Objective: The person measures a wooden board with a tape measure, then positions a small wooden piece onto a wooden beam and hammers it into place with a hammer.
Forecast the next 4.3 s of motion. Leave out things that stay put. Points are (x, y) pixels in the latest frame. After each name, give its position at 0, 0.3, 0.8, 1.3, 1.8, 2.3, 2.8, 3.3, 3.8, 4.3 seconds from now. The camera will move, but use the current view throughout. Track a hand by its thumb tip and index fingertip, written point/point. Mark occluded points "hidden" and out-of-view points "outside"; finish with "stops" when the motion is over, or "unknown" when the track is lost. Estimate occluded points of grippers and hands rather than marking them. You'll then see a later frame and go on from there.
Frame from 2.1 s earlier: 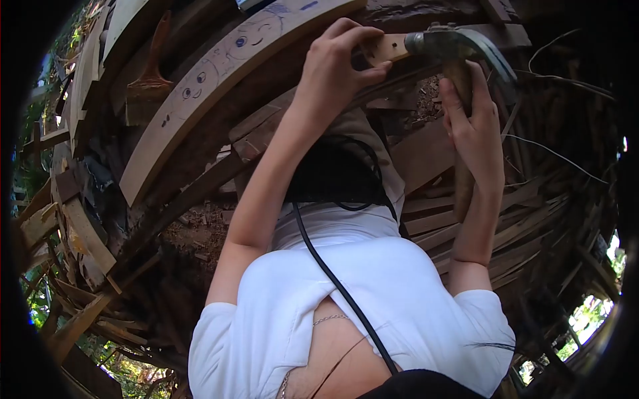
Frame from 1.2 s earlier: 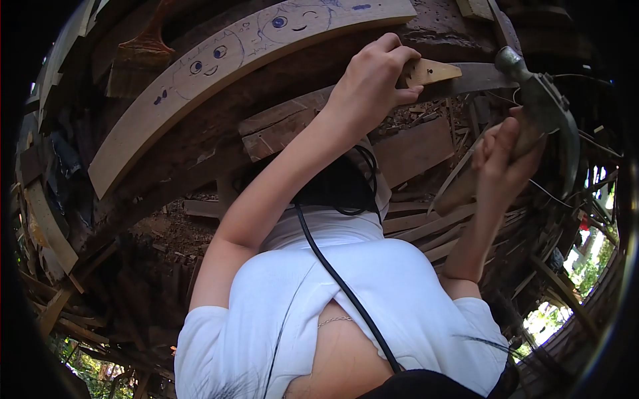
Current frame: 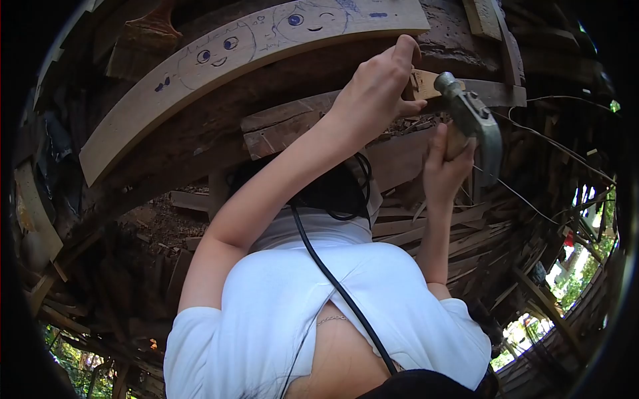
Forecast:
claw hammer with wooden handle: (461, 132) (457, 126) (498, 167) (460, 128) (486, 139) (500, 147) (464, 128) (509, 160) (453, 130) (500, 147)
right hand: (445, 129)/(451, 133) (457, 127)/(456, 132) (475, 141)/(465, 137) (461, 132)/(463, 130) (464, 128)/(466, 128) (467, 131)/(462, 134) (447, 121)/(451, 123) (477, 129)/(472, 131) (439, 128)/(441, 133) (484, 131)/(475, 142)

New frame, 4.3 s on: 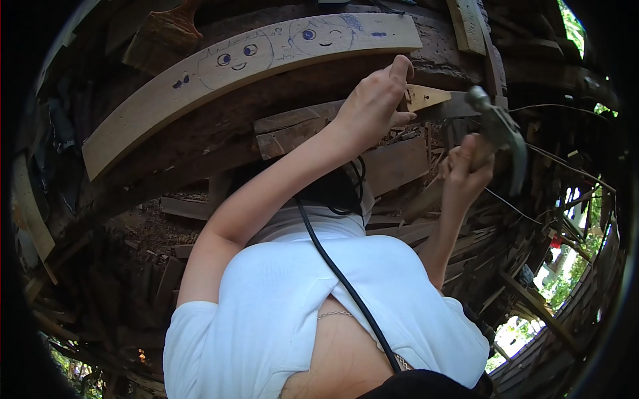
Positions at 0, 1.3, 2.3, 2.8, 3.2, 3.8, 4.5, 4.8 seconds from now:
claw hammer with wooden handle: (482, 150) (453, 85) (445, 94) (407, 106) (407, 100) (449, 98) (412, 119) (448, 81)
left hand: (414, 114)/(408, 75) (457, 108)/(406, 137) (446, 124)/(403, 125) (405, 129)/(378, 123) (401, 127)/(373, 125) (448, 126)/(419, 110) (406, 140)/(379, 129) (443, 124)/(407, 123)
right hand: (469, 136)/(460, 146) (446, 147)/(422, 138) (465, 167)/(449, 172) (448, 174)/(432, 182) (441, 175)/(423, 182) (438, 176)/(421, 184) (450, 175)/(431, 183) (448, 177)/(430, 186)

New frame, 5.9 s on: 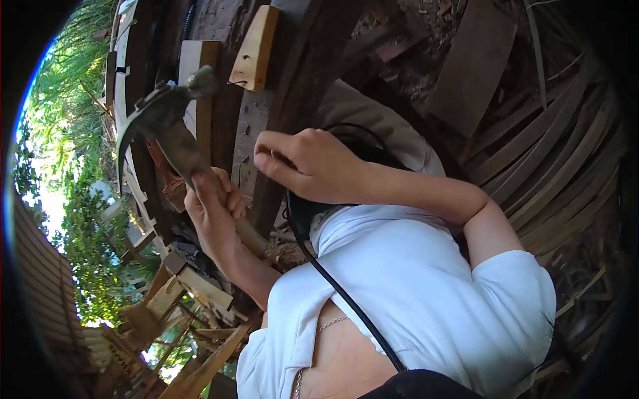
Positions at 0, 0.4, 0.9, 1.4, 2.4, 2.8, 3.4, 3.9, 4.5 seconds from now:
claw hammer with wooden handle: (185, 155) (242, 139) (328, 118) (316, 127) (314, 132) (330, 118) (368, 28) (378, 48) (386, 61)
left hand: (192, 170)/(226, 183) (249, 157)/(256, 158) (247, 93)/(228, 84) (256, 82)/(231, 62) (248, 86)/(236, 54) (246, 85)/(231, 70) (230, 77)/(232, 68) (236, 74)/(227, 57) (240, 72)/(231, 51)
right hand: (262, 161)/(271, 158) (259, 194)/(271, 160) (303, 124)/(290, 125) (294, 132)/(293, 128) (296, 136)/(294, 130) (309, 119)/(304, 115) (373, 8)/(344, 1) (375, 16)/(347, 7) (388, 16)/(361, 8)

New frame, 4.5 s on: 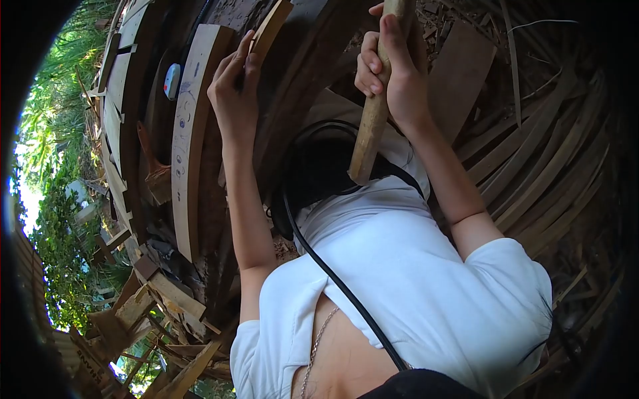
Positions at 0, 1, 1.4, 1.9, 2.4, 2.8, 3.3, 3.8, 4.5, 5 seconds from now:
claw hammer with wooden handle: (389, 50) (262, 47) (257, 32) (270, 55) (276, 27) (277, 47) (279, 29) (281, 54) (296, 25) (287, 51)
small wooden wedge: (270, 29) (261, 44) (257, 49) (260, 47) (258, 47) (258, 47) (254, 50) (255, 54) (255, 49) (255, 54)
left hand: (255, 53)/(250, 34) (261, 63)/(237, 52) (259, 67)/(237, 56) (263, 67)/(243, 56) (261, 67)/(240, 57) (264, 69)/(244, 59) (260, 71)/(235, 63) stops
right hand: (396, 15)/(374, 10) (233, 44)/(278, 48) (246, 45)/(291, 46) (253, 57)/(287, 51) (259, 44)/(293, 46) (278, 45)/(290, 58) (275, 40)/(297, 49) (274, 63)/(301, 73) (287, 30)/(312, 45) (272, 63)/(306, 67)

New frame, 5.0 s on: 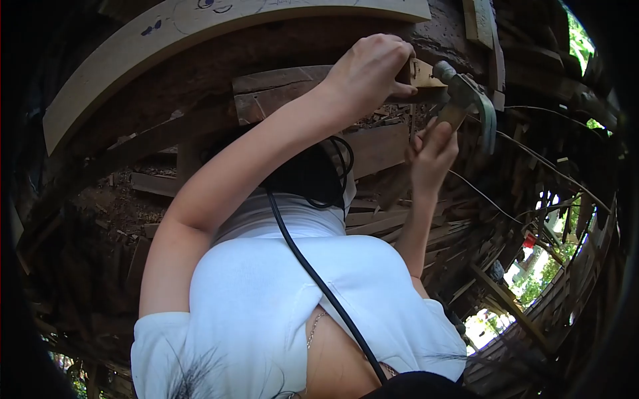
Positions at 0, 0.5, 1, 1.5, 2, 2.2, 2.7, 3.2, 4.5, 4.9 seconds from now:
claw hammer with wooden handle: (449, 120) (507, 172) (464, 124) (468, 135) (466, 132) (496, 164) (515, 176) (483, 125) (438, 111) (444, 126)
left hand: (413, 88)/(412, 57) (411, 85)/(408, 53) (412, 90)/(411, 57) (410, 89)/(409, 57) (413, 88)/(410, 56) (416, 89)/(411, 55) (405, 90)/(395, 57) (382, 83)/(366, 56) (377, 79)/(365, 60) (380, 83)/(369, 66)
right hand: (448, 119)/(422, 121) (503, 164)/(473, 145) (464, 129)/(442, 131) (470, 143)/(442, 141) (460, 135)/(435, 137) (504, 175)/(475, 148) (532, 190)/(509, 146) (481, 125)/(461, 121) (429, 119)/(422, 129) (440, 134)/(429, 134)

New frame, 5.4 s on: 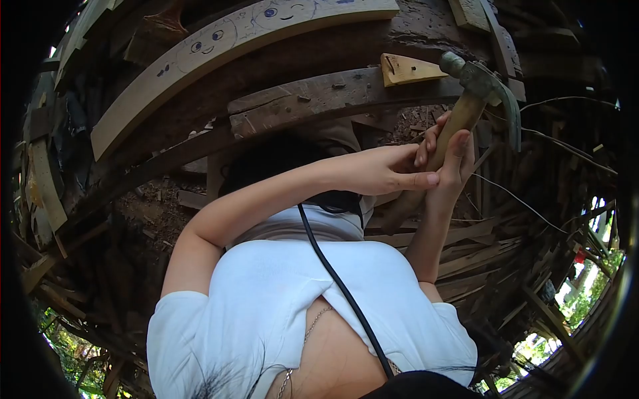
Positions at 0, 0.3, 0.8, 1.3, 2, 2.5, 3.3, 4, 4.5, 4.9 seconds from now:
claw hammer with wooden handle: (461, 120) (465, 117) (316, 79) (350, 84) (386, 78) (381, 82) (384, 95) (390, 97) (393, 87) (389, 68)
left hand: (439, 181)/(424, 171) (447, 165)/(434, 116) (357, 97)/(345, 83) (332, 145)/(338, 113) (338, 133)/(330, 100) (356, 136)/(346, 104) (353, 145)/(360, 116) (345, 139)/(343, 135) (361, 138)/(349, 143) (362, 135)/(349, 144)
right hand: (471, 133)/(437, 123) (478, 122)/(450, 91) (473, 110)/(453, 99) (406, 129)/(382, 126) (375, 108)/(367, 89) (387, 94)/(355, 89) (400, 112)/(368, 107) (384, 116)/(370, 98) (442, 143)/(424, 144) (454, 145)/(438, 145)

